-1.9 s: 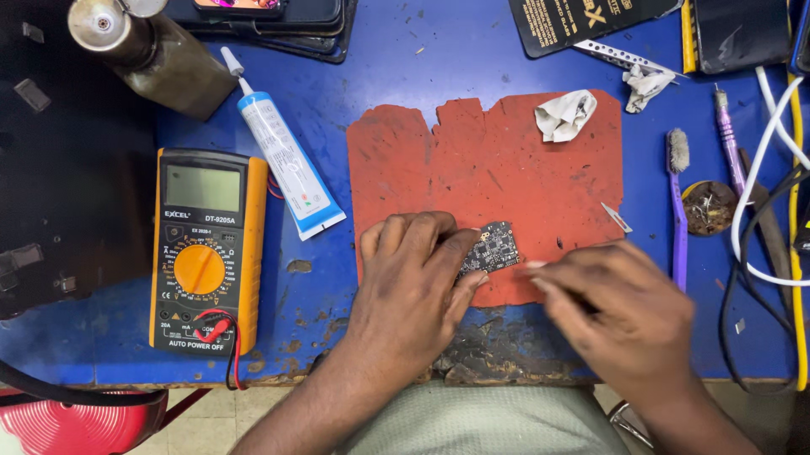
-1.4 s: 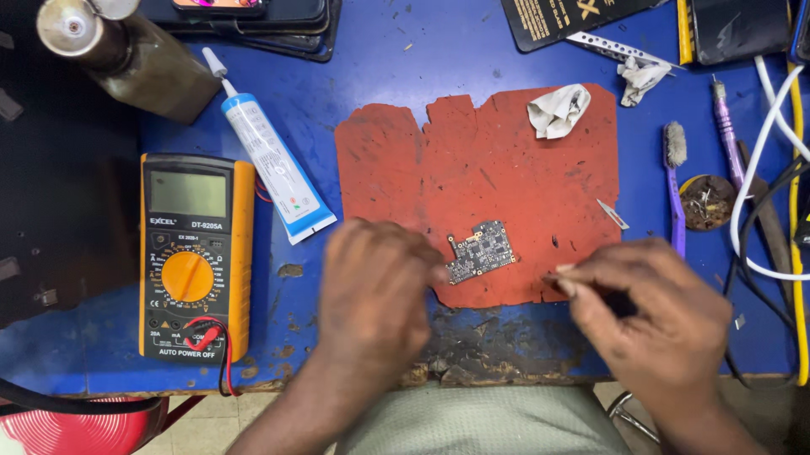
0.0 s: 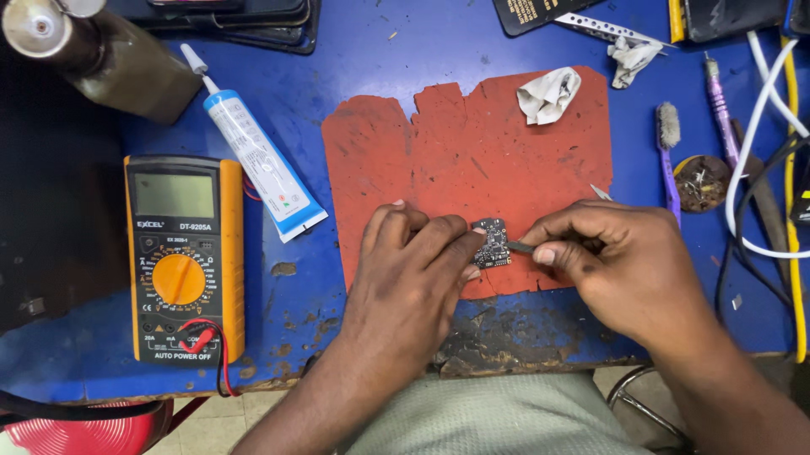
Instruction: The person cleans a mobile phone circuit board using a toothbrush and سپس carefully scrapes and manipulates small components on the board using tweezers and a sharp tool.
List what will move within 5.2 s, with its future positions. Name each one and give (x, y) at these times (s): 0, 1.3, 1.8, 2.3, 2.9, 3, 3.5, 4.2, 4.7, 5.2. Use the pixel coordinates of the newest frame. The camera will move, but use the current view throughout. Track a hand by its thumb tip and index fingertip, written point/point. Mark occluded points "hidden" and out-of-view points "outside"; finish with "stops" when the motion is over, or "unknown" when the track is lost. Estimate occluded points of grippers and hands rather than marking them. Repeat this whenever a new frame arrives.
small phone circuit board: (483, 244) (485, 255) (463, 273) (475, 244) (475, 244) (475, 244) (475, 244) (475, 244) (475, 244) (464, 241)
purple toothbrush: (671, 190) (694, 230) (152, 149) (129, 32) (93, 35) (93, 22) (97, 9) (106, 2) outside (558, 237)
flat metal scraper blade: (530, 250) (579, 278) (579, 278) (579, 278) (579, 278) (579, 278) (579, 278) (579, 278) (579, 278) hidden
left hand: (473, 271)/(480, 232) (465, 293)/(507, 239) (418, 308)/(428, 292) (379, 300)/(388, 279) (368, 301)/(377, 278) (364, 313)/(374, 297) (362, 372)/(364, 373) (359, 408)/(349, 424) (384, 443)/outside (422, 293)/(411, 227)
right hand: (538, 248)/(529, 238) (678, 245)/(705, 205) (243, 155)/(192, 106) (228, 49)/outside (199, 46)/outside (207, 39)/outside (202, 28)/outside (206, 31)/outside (221, 12)/outside (577, 236)/(577, 220)

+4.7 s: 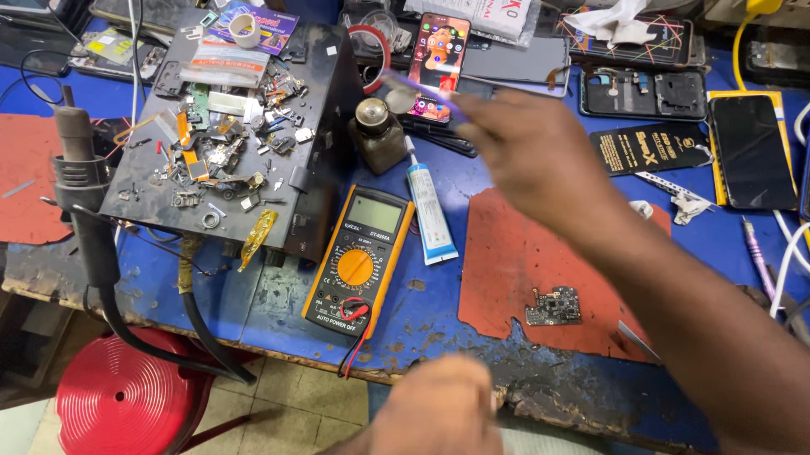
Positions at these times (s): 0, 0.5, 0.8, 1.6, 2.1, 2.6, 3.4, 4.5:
purple toothbrush: (456, 107) (623, 314) (595, 316) (615, 311) (600, 310) (604, 317) (592, 320) (601, 322)
left hand: (498, 411)/(489, 412) (514, 332)/(519, 276) (514, 324)/(528, 268) (520, 329)/(533, 268) (521, 327)/(532, 268) (521, 328)/(532, 266) (519, 332)/(535, 265) (511, 328)/(531, 262)
right hand: (465, 136)/(456, 106) (629, 320)/(630, 305) (608, 329)/(608, 312) (609, 322)/(620, 314) (607, 314)/(618, 312) (608, 330)/(615, 317) (595, 326)/(602, 318) (594, 339)/(599, 327)

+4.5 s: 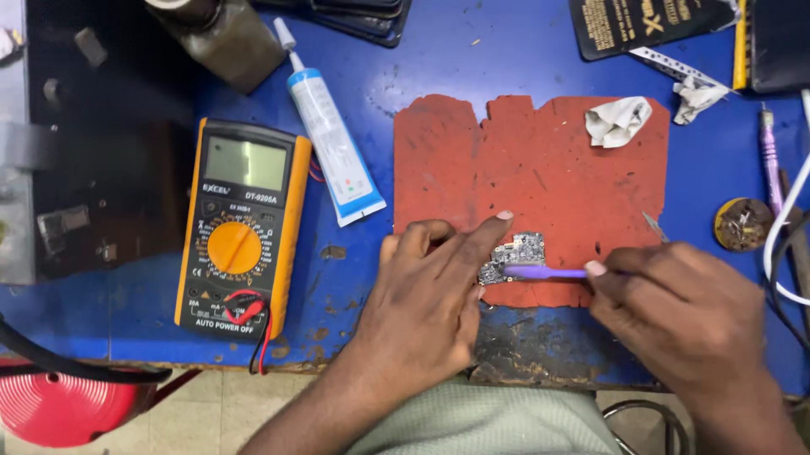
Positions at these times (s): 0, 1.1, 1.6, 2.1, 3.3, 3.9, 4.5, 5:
purple toothbrush: (591, 274) (564, 283) (608, 266) (618, 249) (616, 265) (591, 265) (586, 264) (595, 275)
right hand: (579, 294)/(587, 284) (574, 311)/(579, 287) (588, 281)/(604, 280) (603, 264)/(624, 270) (597, 282)/(612, 270) (592, 273)/(605, 267) (589, 287)/(604, 276) (597, 298)/(611, 283)

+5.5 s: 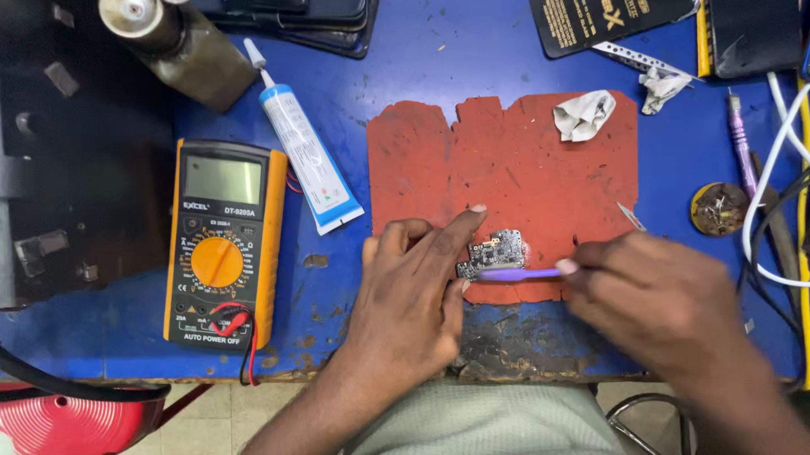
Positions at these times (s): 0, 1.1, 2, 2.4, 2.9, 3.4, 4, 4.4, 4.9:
small phone circuit board: (492, 255) (497, 265) (494, 265) (545, 299) (600, 300) (489, 257) (490, 249) stops
purple toothbrush: (566, 272) (621, 262) (566, 256) (595, 299) (628, 322) (555, 247) (552, 251) (576, 263) (581, 276)
left hand: (459, 289)/(475, 210) (458, 255)/(469, 227) (481, 286)/(461, 208) (519, 317)/(518, 249) (577, 307)/(584, 258) (476, 279)/(465, 198) (470, 272)/(480, 195) stops
right hand: (570, 297)/(578, 277) (636, 266)/(657, 266) (550, 268)/(568, 273) (542, 266)/(570, 277) (457, 251)/(475, 248) (569, 254)/(586, 260) (560, 257)/(578, 263) (565, 271)/(587, 275) (578, 285)/(587, 280)

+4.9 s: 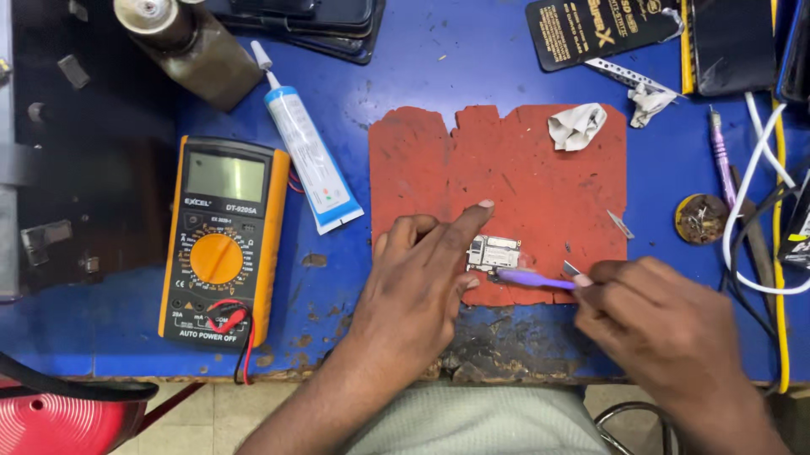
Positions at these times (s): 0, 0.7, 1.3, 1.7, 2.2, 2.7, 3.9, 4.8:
purple toothbrush: (578, 287) (659, 282) (593, 258) (586, 259) (583, 257) (591, 255) (555, 272) (574, 282)
left hand: (467, 277)/(485, 204) (482, 275)/(488, 221) (472, 273)/(480, 208) (471, 276)/(485, 194) (471, 276)/(486, 194) (472, 275)/(485, 195) (454, 282)/(482, 193) (448, 287)/(477, 191)
right hand: (575, 296)/(584, 291) (656, 292)/(681, 293) (596, 267)/(607, 255) (582, 263)/(569, 249) (576, 269)/(562, 243) (582, 273)/(571, 249) (550, 302)/(527, 257) (569, 311)/(538, 265)

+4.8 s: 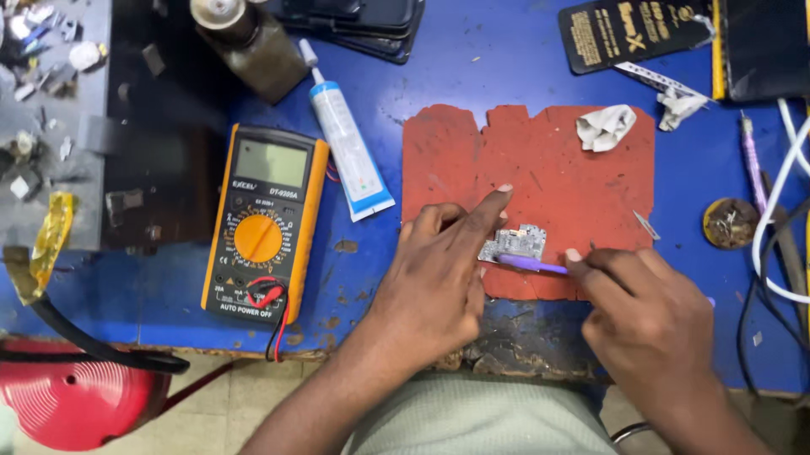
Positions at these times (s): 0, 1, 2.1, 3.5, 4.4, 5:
small phone circuit board: (514, 245) (511, 246) (524, 238) (545, 274) (510, 272) (510, 272)
purple toothbrush: (595, 277) (577, 279) (600, 277) (729, 277) (621, 235) (621, 235)
left hand: (473, 276)/(503, 184) (469, 276)/(504, 183) (484, 268)/(509, 185) (498, 286)/(527, 214) (403, 370)/(421, 366) (300, 322)/(297, 305)
right hand: (590, 305)/(559, 259) (582, 305)/(553, 257) (606, 312)/(580, 263) (741, 288)/(733, 275) (696, 228)/(704, 213) outside

